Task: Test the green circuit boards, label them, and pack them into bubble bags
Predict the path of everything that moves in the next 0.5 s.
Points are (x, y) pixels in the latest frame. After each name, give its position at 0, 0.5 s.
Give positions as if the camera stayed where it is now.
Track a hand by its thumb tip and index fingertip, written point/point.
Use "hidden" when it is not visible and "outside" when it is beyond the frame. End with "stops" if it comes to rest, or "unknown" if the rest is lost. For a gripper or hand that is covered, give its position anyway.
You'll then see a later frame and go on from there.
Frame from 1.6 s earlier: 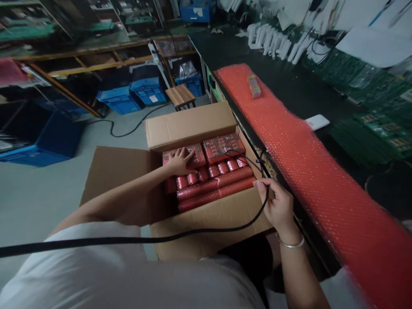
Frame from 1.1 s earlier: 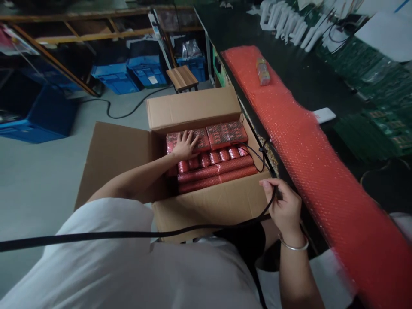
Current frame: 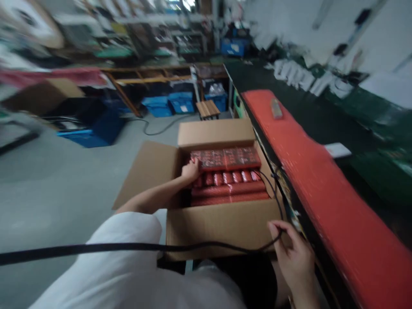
thick black cable: (261, 248) (272, 262)
left hand: (203, 171)/(197, 160) (196, 186)/(197, 181)
right hand: (274, 231)/(272, 228) (282, 239)/(281, 231)

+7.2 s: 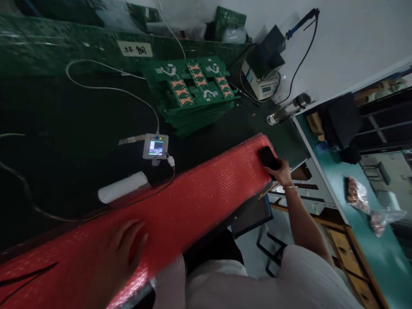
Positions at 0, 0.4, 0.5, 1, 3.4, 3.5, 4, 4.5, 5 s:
black smartphone: (269, 159) (287, 162) (253, 192) (269, 181) hidden hidden (272, 190) stops
green circuit board panel: hidden hidden hidden hidden hidden hidden hidden (215, 203) (222, 220)
green circuit board panel: hidden hidden hidden hidden outside outside hidden (115, 295) (142, 300)
right hand: (264, 166)/(274, 160) (273, 166)/(289, 158) (242, 186)/(256, 171) (253, 170)/(266, 164) unknown

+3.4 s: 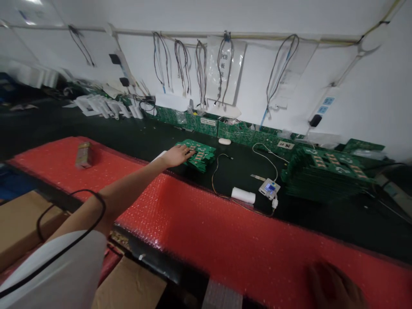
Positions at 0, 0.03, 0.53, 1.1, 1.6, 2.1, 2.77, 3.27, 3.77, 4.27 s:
green circuit board panel: hidden hidden hidden (323, 263) (334, 287) (334, 287) (334, 287) (334, 287) (334, 287) (327, 284)
green circuit board panel: hidden hidden hidden hidden hidden hidden (241, 225) (241, 233) (242, 236) (243, 237)
green circuit board panel: (196, 153) (197, 153) (200, 156) (227, 232) (236, 252) (211, 240) (186, 221) (199, 217) (210, 223) (210, 221)
left hand: (186, 157)/(194, 153) (186, 157)/(193, 153) (190, 154)/(190, 157) (225, 228)/(225, 223) (237, 249)/(236, 242) (212, 240)/(211, 231) (187, 214)/(186, 208) (201, 212)/(199, 204) (208, 218)/(204, 201) (218, 246)/(219, 218)

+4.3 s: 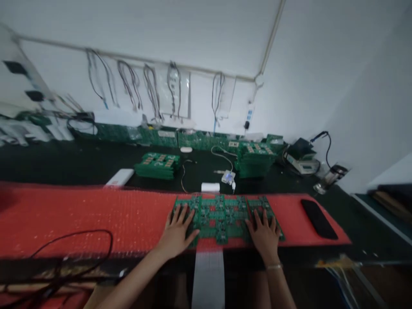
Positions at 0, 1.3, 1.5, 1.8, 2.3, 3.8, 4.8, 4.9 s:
green circuit board panel: (158, 160) (151, 174) (160, 219) (157, 219) (161, 223) (166, 218) stops
thin test cable with white USB plug: (182, 184) (182, 184) (182, 184) (182, 184) (182, 184) hidden (268, 191) (268, 192)
left hand: (197, 231)/(194, 211) (135, 173)/(135, 177) (152, 208)/(149, 209) (147, 216)/(148, 208) (162, 204)/(161, 199) (237, 236)/(231, 212) (270, 243)/(269, 221) (269, 245)/(268, 222)
right hand: (247, 220)/(255, 211) (240, 226)/(243, 220) (195, 242)/(198, 225) (181, 251)/(184, 226) (187, 251)/(190, 224) unknown

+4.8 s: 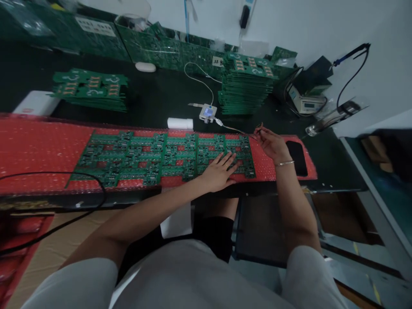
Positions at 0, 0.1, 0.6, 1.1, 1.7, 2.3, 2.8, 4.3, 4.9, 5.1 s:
thin test cable with white USB plug: (250, 134) (249, 135) (246, 134) (250, 136) (254, 137) (252, 133) (257, 129) (259, 130) stops
left hand: (236, 182)/(240, 163) (235, 184)/(239, 164) (187, 192)/(193, 180) (179, 215)/(186, 200) (185, 209)/(192, 197) (185, 202)/(187, 202) (187, 199)/(191, 201) (240, 145)/(242, 144) (242, 155)/(242, 150) (243, 155)/(242, 149)
right hand: (259, 132)/(262, 129) (256, 133)/(259, 130) (248, 127)/(250, 127) (251, 130)/(255, 127) (254, 129)/(257, 127) (252, 136)/(252, 134) (241, 137)/(244, 137) (241, 135)/(240, 135) (239, 135)/(240, 136) (246, 133)/(247, 135)

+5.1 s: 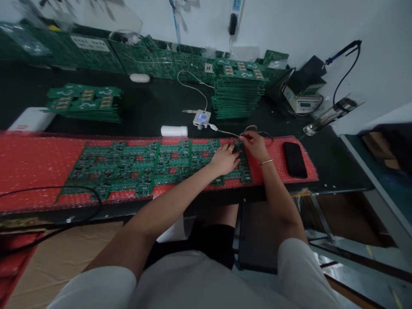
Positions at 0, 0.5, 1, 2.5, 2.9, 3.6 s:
thin test cable with white USB plug: (256, 131) (263, 142) (260, 146) (259, 144) (263, 141) (264, 141)
left hand: (239, 159)/(238, 153) (210, 172)/(215, 162) (169, 221)/(172, 203) (156, 213)/(160, 214) (243, 176)/(244, 179) (246, 187)/(245, 180)
right hand: (241, 136)/(242, 138) (244, 166)/(245, 167) (243, 169)/(246, 168) (251, 165)/(253, 164) (252, 160)/(253, 162) (252, 159)/(252, 161)

